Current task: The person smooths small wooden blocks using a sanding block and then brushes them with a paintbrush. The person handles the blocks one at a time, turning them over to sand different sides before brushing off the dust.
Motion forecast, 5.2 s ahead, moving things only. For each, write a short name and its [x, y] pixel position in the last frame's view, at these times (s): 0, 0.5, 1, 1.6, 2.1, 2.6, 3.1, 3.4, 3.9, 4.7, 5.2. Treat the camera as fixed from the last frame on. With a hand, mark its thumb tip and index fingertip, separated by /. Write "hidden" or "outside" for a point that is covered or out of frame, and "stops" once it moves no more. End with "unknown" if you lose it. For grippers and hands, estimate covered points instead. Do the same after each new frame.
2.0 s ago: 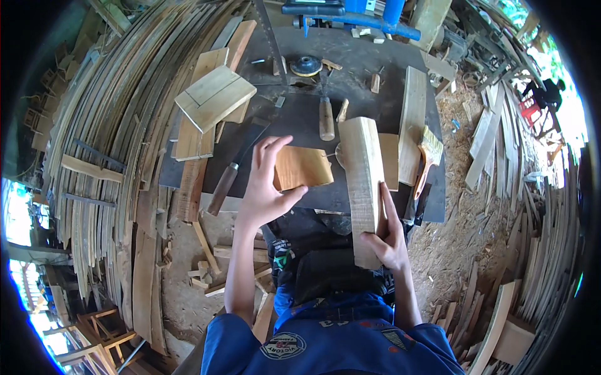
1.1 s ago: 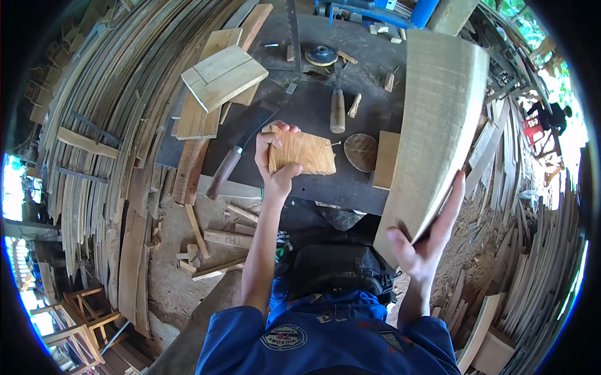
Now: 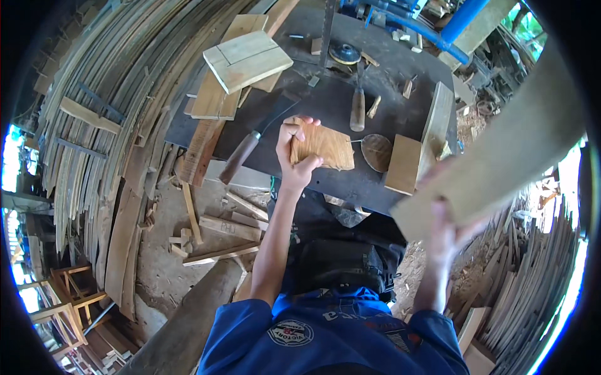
wooden block with nail: [322, 146] [320, 148] [314, 149] [320, 155] [337, 170] [325, 192] [323, 217] [294, 194] [299, 165] [325, 166] [324, 161]
long thick pale wooden beam: [498, 155] [505, 166] [391, 173] [377, 161] [381, 160] [389, 175] [389, 175] [389, 175] [377, 179] [441, 187] [441, 179]
left hand: [315, 158]/[301, 138] [312, 159]/[296, 139] [297, 157]/[283, 138] [304, 160]/[290, 110] [320, 178]/[318, 116] [342, 199]/[344, 142] [349, 232]/[358, 187] [280, 201]/[264, 135] [280, 143]/[284, 122] [306, 145]/[308, 134] [307, 140]/[310, 131]
right hand: [413, 200]/[472, 155] [446, 191]/[498, 158] [389, 206]/[421, 164] [368, 194]/[397, 160] [372, 188]/[386, 171] [337, 203]/[334, 221] [335, 211]/[333, 217] [350, 219]/[363, 207] [373, 222]/[388, 190] [425, 211]/[446, 200] [426, 204]/[452, 195]

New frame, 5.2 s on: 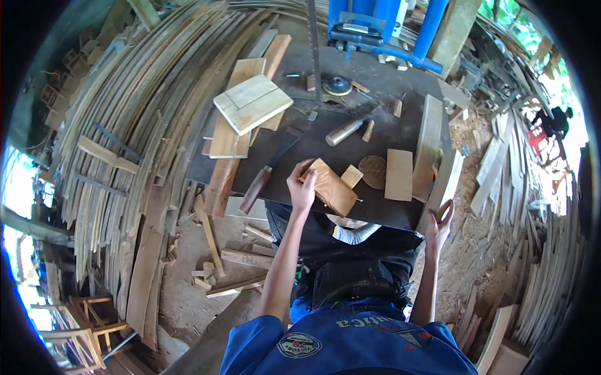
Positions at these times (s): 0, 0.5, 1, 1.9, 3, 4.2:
wooden block with nail: [332, 187] [330, 187] [335, 191] [350, 205] [349, 198] [372, 103]
long thick pale wooden beam: [442, 187] [445, 191] [443, 191] [385, 159] [408, 150] [408, 150]
left hand: [315, 170]/[316, 162] [311, 168]/[311, 160] [311, 173]/[313, 169] [348, 199]/[346, 187] [349, 215]/[343, 185] [358, 192]/[361, 187]
right hand: [432, 213]/[456, 201] [429, 214]/[452, 203] [428, 214]/[449, 208] [380, 194]/[398, 166] [374, 180]/[378, 166] [379, 188]/[381, 187]

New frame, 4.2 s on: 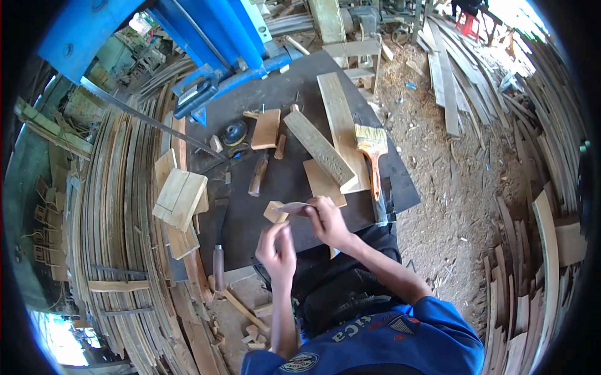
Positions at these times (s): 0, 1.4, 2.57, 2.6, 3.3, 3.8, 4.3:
round sandpaper disc: [296, 208] [348, 218] [306, 230] [306, 230] [300, 229] [338, 238] [401, 256]
flat rectangular wooden block: [323, 182] [326, 182] [284, 241] [286, 241] [285, 236] [285, 240] [285, 245]
left hand: [290, 228]/[288, 222] [358, 206]/[345, 190] [305, 236]/[283, 232] [307, 235]/[285, 232] [277, 229]/[283, 231] [277, 237]/[284, 238] [277, 238]/[284, 237]
right hand: [310, 209]/[311, 206] [350, 228]/[340, 209] [312, 238]/[304, 224] [311, 237]/[302, 225] [310, 239]/[291, 219] [345, 241]/[336, 232] [394, 239]/[402, 244]

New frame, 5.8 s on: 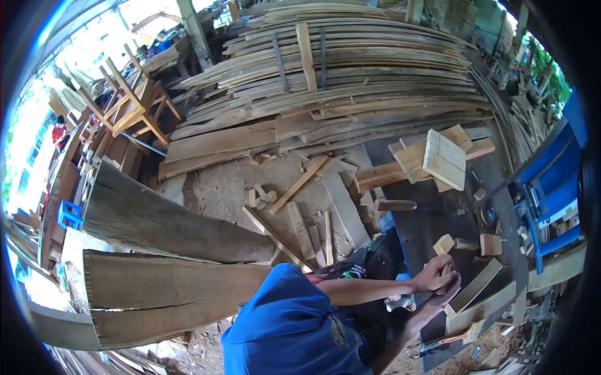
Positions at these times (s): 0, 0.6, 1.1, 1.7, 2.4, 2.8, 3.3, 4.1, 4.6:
round sandpaper disc: [452, 284] [455, 289] [437, 300] [433, 305] [429, 308] [445, 303] [439, 293] [455, 280] [457, 277]
flat rectangular wooden block: [444, 273] [448, 276] [447, 282] [444, 283] [446, 285] [448, 282] [445, 280] [447, 277] [441, 274]
left hand: [456, 276]/[448, 271] [456, 277]/[449, 271] [457, 280]/[449, 273] [454, 277]/[447, 271] [457, 283]/[455, 277] [458, 282]/[461, 276] [444, 282]/[454, 268] [442, 279]/[451, 268] [439, 290]/[451, 265]
right hand: [447, 298]/[456, 280] [443, 296]/[452, 286] [438, 302]/[445, 295] [434, 299]/[447, 285] [427, 303]/[440, 289] [430, 303]/[448, 287] [429, 298]/[445, 282] [450, 285]/[460, 276] [449, 275]/[471, 265]

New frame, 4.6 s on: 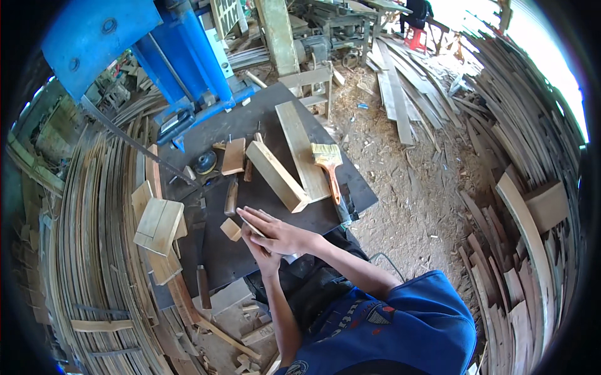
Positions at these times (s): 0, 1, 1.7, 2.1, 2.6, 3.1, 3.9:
round sandpaper disc: [254, 225] [251, 211] [244, 213] [243, 216] [258, 233] [246, 211] [250, 232]
right hand: [252, 238]/[240, 209] [237, 243]/[225, 214] [236, 238]/[226, 211] [238, 237]/[227, 210] [253, 258]/[235, 237] [238, 237]/[224, 215] [250, 257]/[232, 222]

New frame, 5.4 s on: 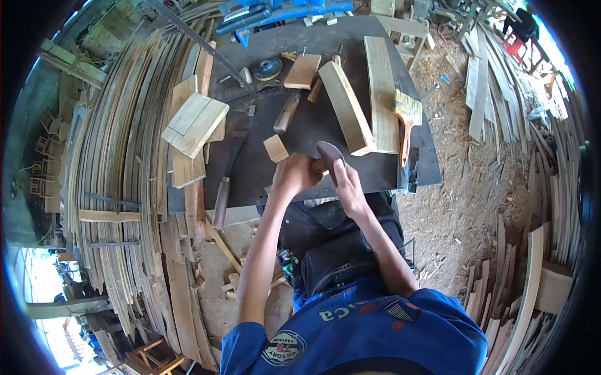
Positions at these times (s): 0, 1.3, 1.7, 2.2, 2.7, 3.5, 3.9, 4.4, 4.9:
round sandpaper disc: [331, 157] [334, 150] [331, 160] [333, 156] [335, 156] [308, 172] [320, 169] stops
flat rectangular wooden block: [315, 168] [304, 175] [306, 174] [308, 173] [307, 174] [286, 186] [298, 172] stops
left hand: [321, 173]/[312, 170] [320, 172]/[317, 169] [318, 172]/[313, 168] [320, 174]/[314, 170] [315, 178]/[309, 167] [285, 192]/[286, 171] [299, 180]/[288, 171] stops
right hand: [337, 160]/[325, 152] [332, 164]/[332, 153] [332, 174]/[326, 150] [338, 172]/[332, 171] [342, 170]/[334, 148] [317, 190]/[305, 160] [314, 189]/[310, 153] stops

